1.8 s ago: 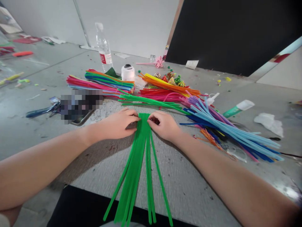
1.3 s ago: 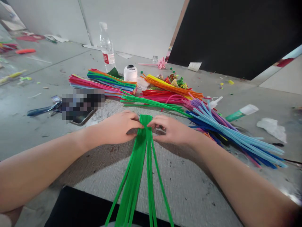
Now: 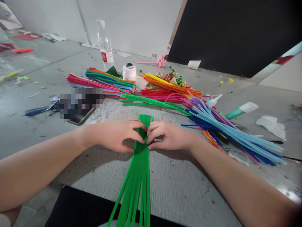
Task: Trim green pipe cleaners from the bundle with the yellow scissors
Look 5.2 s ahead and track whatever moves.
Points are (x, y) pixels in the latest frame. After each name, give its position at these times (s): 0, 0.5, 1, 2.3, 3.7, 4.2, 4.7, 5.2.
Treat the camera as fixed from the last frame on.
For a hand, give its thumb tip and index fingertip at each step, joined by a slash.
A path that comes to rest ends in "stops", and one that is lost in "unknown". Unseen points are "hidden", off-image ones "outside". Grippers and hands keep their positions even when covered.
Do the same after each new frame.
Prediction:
bundle of green pipe cleaners: (139, 164) (141, 165) (141, 165) (141, 165) (140, 173) stops
left hand: (135, 150)/(144, 148) (134, 140)/(144, 134) (138, 132)/(141, 126) (138, 130)/(145, 127) (138, 131)/(144, 127) (138, 132)/(143, 127) (138, 131)/(143, 127) (141, 127)/(149, 109)
right hand: (148, 150)/(148, 149) (152, 128)/(153, 129) (151, 128)/(150, 126) (146, 123)/(143, 118) (208, 133)/(212, 128) (232, 122)/(232, 125) (234, 130)/(235, 136) (200, 135)/(195, 126)

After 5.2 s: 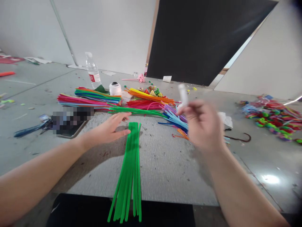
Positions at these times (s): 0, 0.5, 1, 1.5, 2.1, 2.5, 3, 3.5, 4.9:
white tape roll: (183, 98) (132, 126) (129, 127) (128, 129) (125, 125) (114, 120) (114, 118) (118, 113) (120, 115)
strip of white tape: hidden hidden hidden hidden hidden (132, 121) (132, 119) (137, 115) (135, 116)
left hand: (128, 131)/(132, 117) (128, 144)/(134, 112) (132, 138)/(134, 116) (134, 141)/(134, 125) (130, 129)/(120, 134) (121, 120)/(114, 126) (121, 118)/(116, 121) (121, 117)/(119, 120) (122, 118)/(121, 122)
right hand: (170, 130)/(166, 125) (138, 140)/(132, 141) (136, 141)/(131, 131) (134, 135)/(137, 130) (137, 130)/(143, 132) (141, 122)/(146, 118) (141, 121)/(144, 122) (150, 113)/(152, 113) (146, 116)/(147, 115)

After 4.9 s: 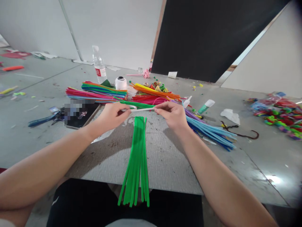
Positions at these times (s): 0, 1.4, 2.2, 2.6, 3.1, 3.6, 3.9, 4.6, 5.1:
white tape roll: (128, 108) (133, 109) (118, 108) stops
strip of white tape: (143, 110) (141, 118) (163, 110) hidden hidden hidden hidden hidden hidden
left hand: (130, 111)/(129, 116) (138, 119)/(132, 122) (124, 111)/(119, 114) (125, 116)/(124, 110) (133, 128)/(137, 125) (133, 129)/(137, 126) (133, 129)/(141, 125) (137, 130)/(143, 130) (134, 128)/(139, 126)
right hand: (154, 110)/(155, 109) (141, 120)/(139, 121) (159, 110)/(161, 109) (147, 123)/(146, 120) (145, 125)/(144, 120) stops

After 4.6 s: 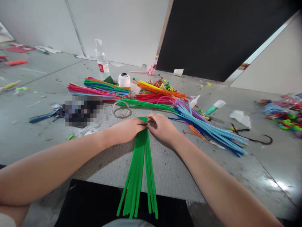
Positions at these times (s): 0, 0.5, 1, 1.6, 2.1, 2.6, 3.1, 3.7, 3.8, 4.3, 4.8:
strip of white tape: hidden hidden hidden hidden (161, 107) (147, 110) (145, 116) (143, 119) stops
left hand: (139, 130)/(146, 130) (136, 128)/(142, 125) (136, 128)/(143, 126) (138, 129)/(143, 128) (145, 124)/(148, 114) (143, 115)/(136, 121) (138, 116)/(130, 120) (137, 117)/(129, 122) (137, 117)/(129, 122) (137, 118)/(130, 122) (138, 120)/(129, 120)
right hand: (149, 126)/(146, 120) (149, 126)/(146, 119) (149, 127)/(143, 121) (148, 127)/(142, 123) (157, 107)/(161, 104) (150, 111)/(155, 106) (151, 114)/(152, 113) (152, 120)/(150, 119) (152, 120)/(150, 120) stops

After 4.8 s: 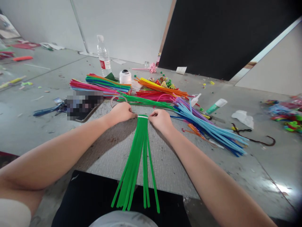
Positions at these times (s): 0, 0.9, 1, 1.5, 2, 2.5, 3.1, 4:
left hand: (137, 116)/(129, 117) (133, 122)/(135, 122) (133, 123)/(135, 122) (135, 122)/(140, 117) (136, 122)/(138, 120) (136, 123)/(136, 120) (136, 123)/(141, 118) (136, 124)/(136, 119)
right hand: (150, 118)/(149, 119) (149, 121)/(147, 122) (150, 121)/(148, 123) (148, 121)/(146, 119) stops

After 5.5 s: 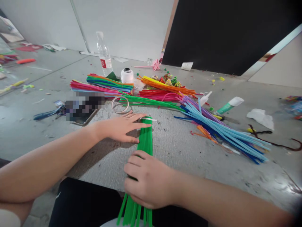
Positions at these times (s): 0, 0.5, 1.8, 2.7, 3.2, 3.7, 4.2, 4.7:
bundle of green pipe cleaners: (143, 153) (146, 148) (144, 167) stops
single green pipe cleaner: hidden hidden (156, 121) (153, 121) (153, 120) (145, 125) (152, 120) (151, 120)
left hand: (138, 141)/(151, 127) (154, 153)/(164, 135) (133, 122)/(132, 121) (135, 120)/(137, 120) (135, 118)/(141, 118) (142, 124)/(143, 125) (134, 119)/(137, 118) (137, 121)/(138, 121)
right hand: (127, 191)/(132, 186) (126, 194)/(134, 190) (169, 123)/(168, 126) (163, 123)/(159, 124) (157, 121)/(158, 123) (146, 125)/(145, 128) (158, 121)/(158, 123) (157, 121)/(157, 123)

